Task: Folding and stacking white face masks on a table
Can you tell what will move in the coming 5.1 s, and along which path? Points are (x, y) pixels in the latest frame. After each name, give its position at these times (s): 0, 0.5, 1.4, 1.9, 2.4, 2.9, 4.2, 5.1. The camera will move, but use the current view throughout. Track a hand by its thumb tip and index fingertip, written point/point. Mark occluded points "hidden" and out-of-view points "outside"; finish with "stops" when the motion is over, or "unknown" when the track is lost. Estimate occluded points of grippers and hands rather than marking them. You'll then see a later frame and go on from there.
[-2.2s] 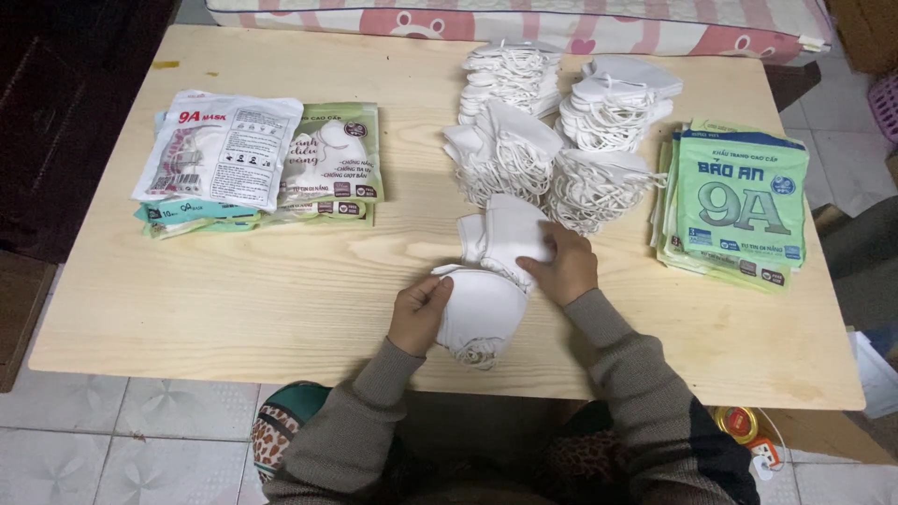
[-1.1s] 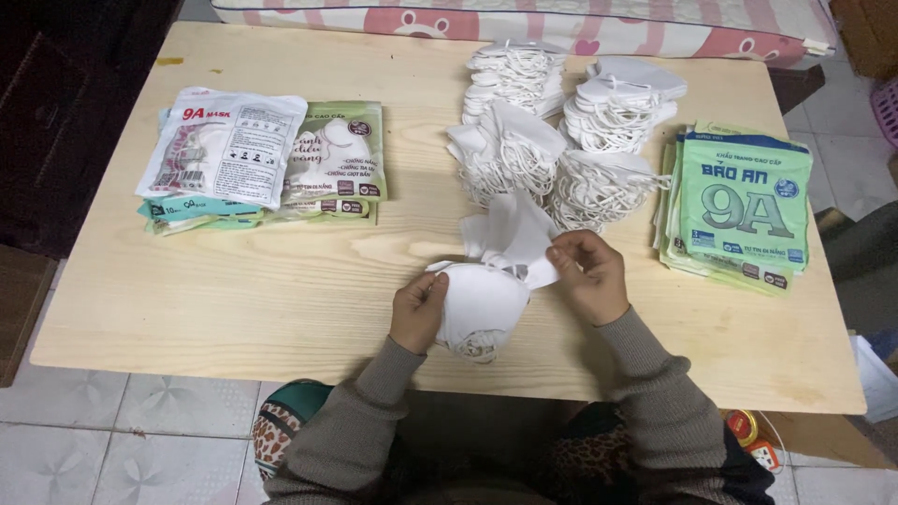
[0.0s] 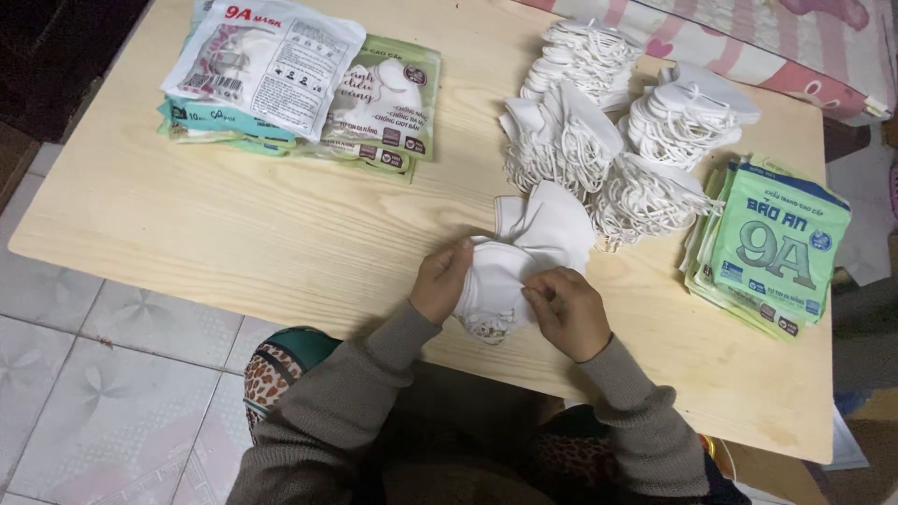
white face mask: (557, 224) (557, 224) (607, 262) (496, 278) (502, 282) (506, 282) hidden hidden
white face mask: hidden hidden (546, 218) (546, 218) (546, 218) (549, 222) (508, 278) (506, 280)
white face mask: hidden hidden hidden hidden hidden hidden (553, 213) (568, 230)
left hand: (468, 235)/(488, 252) (478, 258)/(481, 268) (456, 243)/(471, 237) (469, 238)/(480, 257) (482, 242)/(493, 253) (479, 244)/(493, 243) (479, 246)/(492, 246) (476, 246)/(485, 236)
right hand: (529, 291)/(528, 287) (548, 259)/(574, 232) (633, 262)/(642, 249) (510, 267)/(515, 262) (546, 237)/(585, 205) (548, 245)/(578, 221) (539, 252)/(544, 244) (602, 234)/(607, 234)

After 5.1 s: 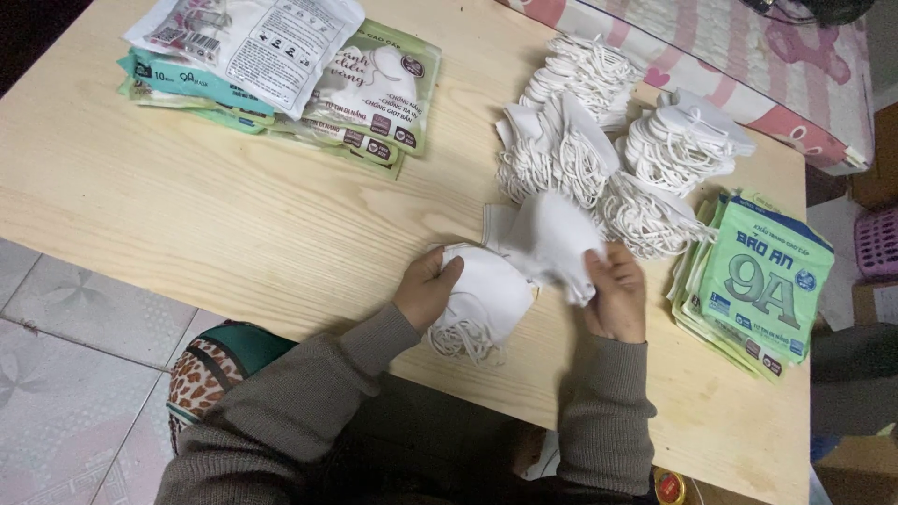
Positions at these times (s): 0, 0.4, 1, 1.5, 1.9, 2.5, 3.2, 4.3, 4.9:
white face mask: (557, 244) (486, 283) (491, 289) (493, 288) hidden hidden hidden hidden hidden
white face mask: hidden (542, 234) (542, 234) (587, 231) (492, 288) (491, 289) hidden hidden hidden
white face mask: hidden hidden hidden hidden (518, 232) (518, 232) (565, 251) (498, 289) hidden
white face mask: hidden hidden hidden hidden hidden hidden hidden (516, 232) (573, 237)
left hand: (458, 253)/(468, 243) (445, 250)/(457, 241) (464, 256)/(474, 247) (464, 257)/(473, 246) (451, 249)/(464, 244) (462, 259)/(470, 249) (460, 257)/(467, 249) (470, 265)/(484, 236) (464, 272)/(479, 266)
right hand: (592, 252)/(597, 252) (518, 276)/(523, 276) (555, 259)/(587, 241) (632, 255)/(634, 254) (529, 275)/(529, 276) (526, 237)/(553, 215) (600, 236)/(602, 235) (524, 251)/(545, 234) (596, 234)/(617, 230)

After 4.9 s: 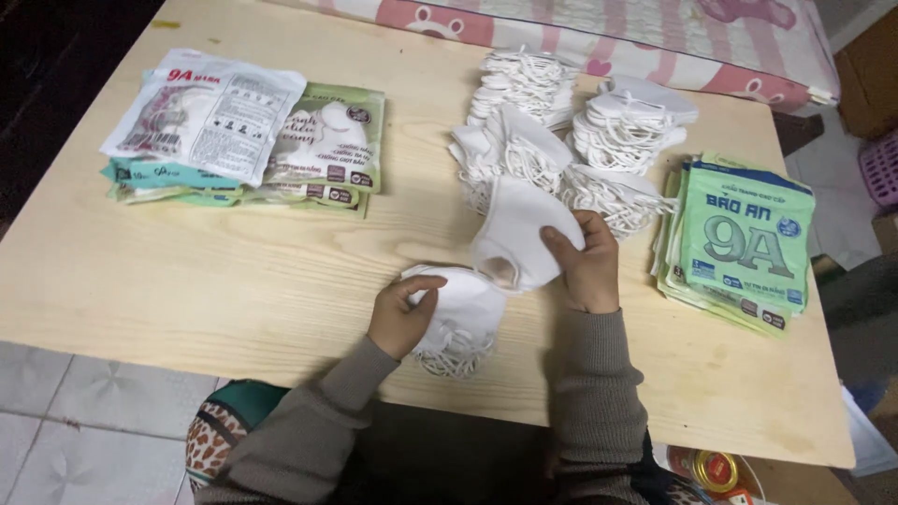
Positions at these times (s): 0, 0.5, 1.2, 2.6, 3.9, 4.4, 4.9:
stack of white face masks: (456, 317) (483, 326) (500, 324) (513, 273) (486, 252) stops
small stack of white face masks: hidden hidden hidden (430, 279) (448, 302) (451, 303) (442, 297)
white face mask: (525, 236) (465, 308) (506, 279) hidden hidden hidden hidden
left hand: (435, 290)/(447, 281) (424, 275)/(435, 273) (429, 277)/(440, 267) (386, 255)/(392, 237) (421, 263)/(430, 251) (422, 268)/(434, 261) (412, 265)/(423, 257)
right hand: (544, 228)/(564, 220) (476, 280)/(481, 279) (529, 247)/(528, 243) (487, 266)/(502, 229) (460, 274)/(460, 273) (518, 246)/(539, 210) (554, 225)/(556, 221)

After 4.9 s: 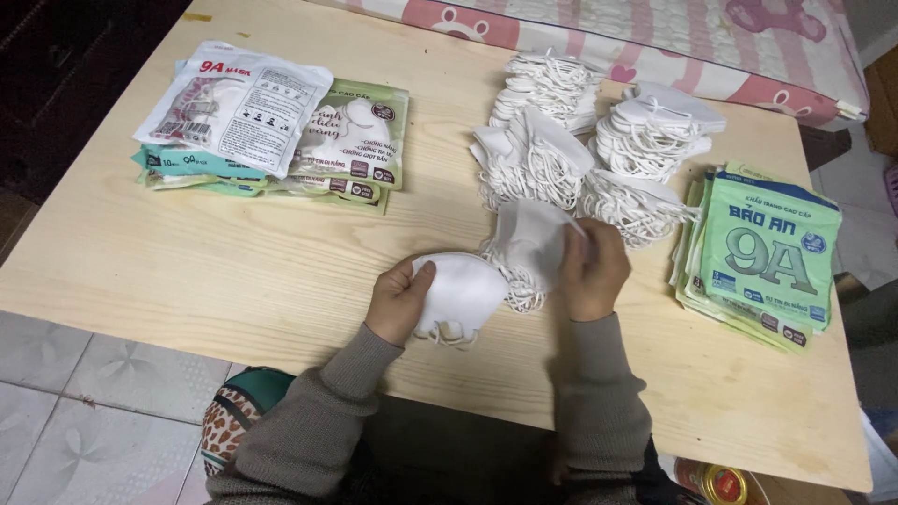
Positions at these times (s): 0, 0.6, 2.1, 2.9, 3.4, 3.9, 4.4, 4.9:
small stack of white face masks: (457, 296) (456, 300) (452, 296) (462, 304) (458, 309) (461, 311) (461, 311) (445, 310)
white face mask: (537, 243) (468, 292) (452, 291) hidden hidden hidden hidden hidden
white face mask: hidden (536, 235) (535, 247) (469, 300) (462, 304) (464, 307) (464, 307) hidden
white face mask: hidden hidden hidden (524, 236) (524, 236) (524, 236) (528, 244) (501, 292)
left hand: (430, 262)/(440, 255) (432, 258)/(445, 250) (423, 260)/(433, 256) (439, 265)/(448, 265) (439, 268)/(446, 272) (441, 272)/(448, 274) (442, 273)/(449, 274) (434, 268)/(443, 269)
right hand: (574, 229)/(576, 225) (488, 268)/(490, 261) (575, 231)/(583, 226) (504, 257)/(505, 248) (526, 257)/(553, 223) (530, 258)/(556, 223) (528, 257)/(550, 228) (505, 273)/(512, 261)

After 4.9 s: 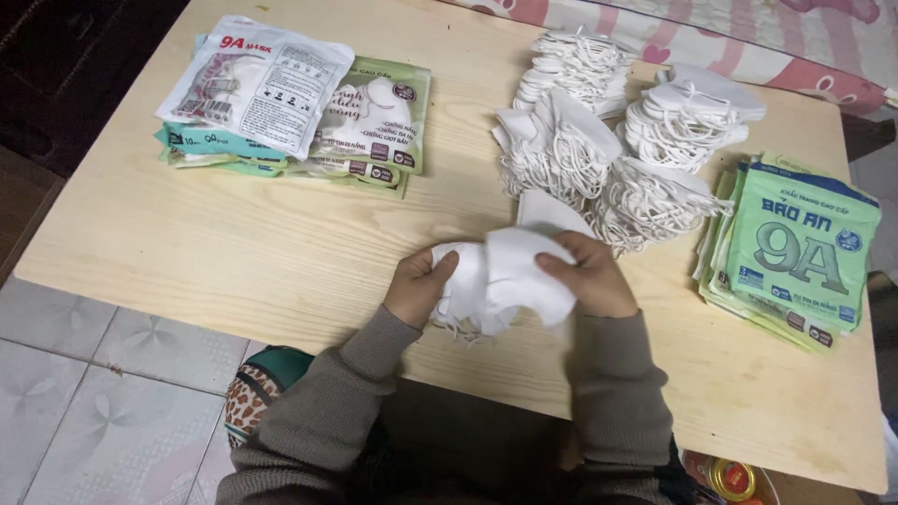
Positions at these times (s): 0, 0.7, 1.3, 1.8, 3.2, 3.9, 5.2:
small stack of white face masks: (464, 290) (487, 288) stops
white face mask: (528, 275) (492, 283) (488, 284) (480, 280) hidden hidden hidden
white face mask: (551, 215) (551, 215) (548, 230) (571, 251) (485, 280) (484, 279) hidden
white face mask: hidden hidden hidden (534, 222) (534, 222) (544, 228) (485, 281)
right hand: (529, 255)/(537, 243) (554, 224)/(569, 216) (584, 218)/(586, 213) (589, 228)/(593, 224) (550, 243)/(581, 205) (569, 229)/(570, 216) (516, 254)/(517, 251)

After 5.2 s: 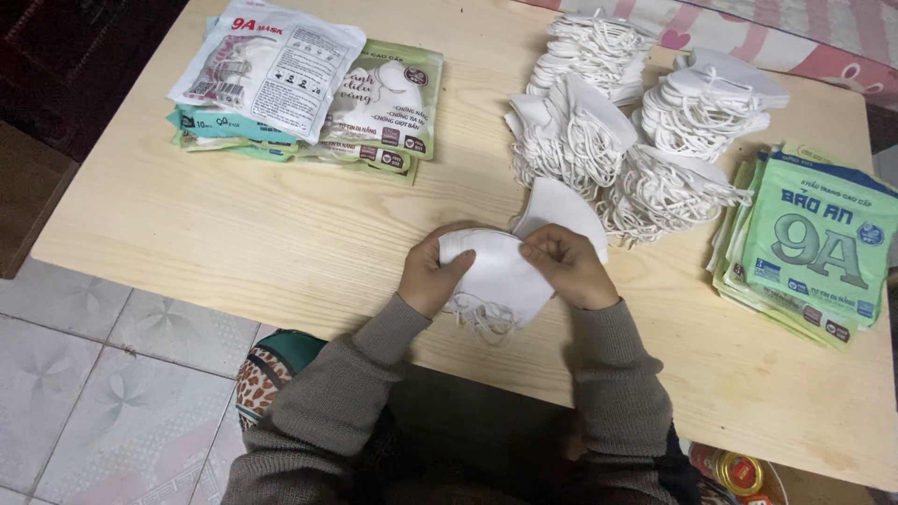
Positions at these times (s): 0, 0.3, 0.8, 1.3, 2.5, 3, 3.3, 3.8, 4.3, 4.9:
white face mask: (564, 210) (564, 210) (564, 210) (556, 220) (502, 278) (500, 277) hidden hidden hidden hidden
white face mask: hidden hidden hidden hidden (553, 211) (568, 221) (505, 275) stops
white face mask: hidden hidden hidden hidden hidden hidden (565, 213) (565, 213) (565, 213) (578, 236)
left hand: (472, 246)/(472, 224) (470, 253)/(467, 202) (467, 255)/(461, 205) (466, 253)/(485, 248) (466, 244)/(475, 246) stops
right hand: (528, 246)/(528, 244) (557, 229)/(583, 208) (571, 231)/(591, 214) (594, 212)/(597, 215) (561, 234)/(590, 193) (608, 208)/(618, 205) (529, 249)/(531, 240) (550, 228)/(549, 225) (560, 236)/(583, 199) (619, 212)/(625, 210)

